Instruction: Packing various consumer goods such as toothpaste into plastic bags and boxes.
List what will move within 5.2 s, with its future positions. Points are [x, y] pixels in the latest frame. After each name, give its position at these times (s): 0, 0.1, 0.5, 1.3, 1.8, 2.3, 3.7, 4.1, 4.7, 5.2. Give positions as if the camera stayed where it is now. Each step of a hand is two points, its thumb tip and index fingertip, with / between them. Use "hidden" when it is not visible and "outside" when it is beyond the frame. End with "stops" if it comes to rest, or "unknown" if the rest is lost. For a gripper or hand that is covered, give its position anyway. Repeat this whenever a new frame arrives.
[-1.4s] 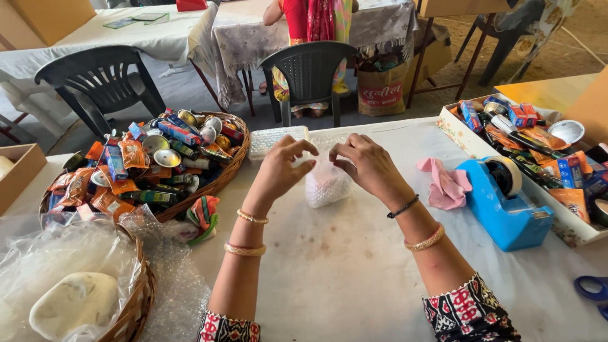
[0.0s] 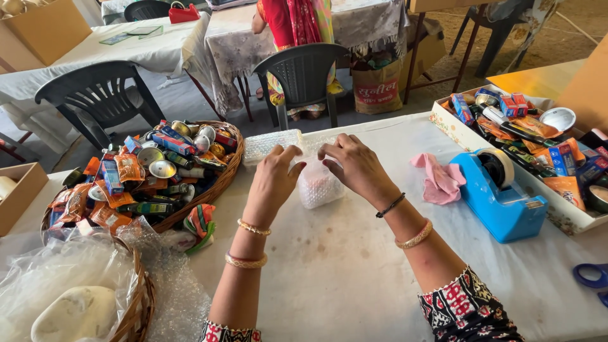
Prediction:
left hand: [303, 163]/[298, 153] [305, 164]/[296, 157] [311, 168]/[317, 153] [311, 162]/[310, 142] [311, 162]/[305, 135] [313, 159]/[310, 138] [321, 170]/[320, 152] [316, 169]/[322, 154] [319, 170]/[328, 148] [320, 171]/[331, 152]
right hand: [326, 163]/[323, 157] [326, 163]/[323, 157] [326, 162]/[324, 156] [327, 160]/[328, 150] [341, 146]/[340, 133] [338, 149]/[334, 147] [336, 161]/[335, 151] [335, 160]/[335, 152] [337, 159]/[338, 144] [344, 150]/[342, 137]

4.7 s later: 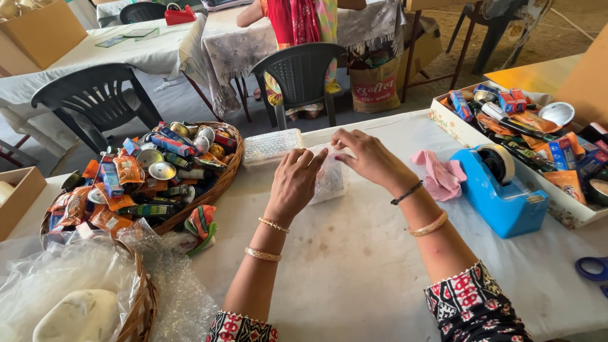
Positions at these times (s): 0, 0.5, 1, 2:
right hand: [335, 158]/[336, 143] [342, 149]/[339, 136] [338, 157]/[334, 143] [436, 127]/[444, 113]

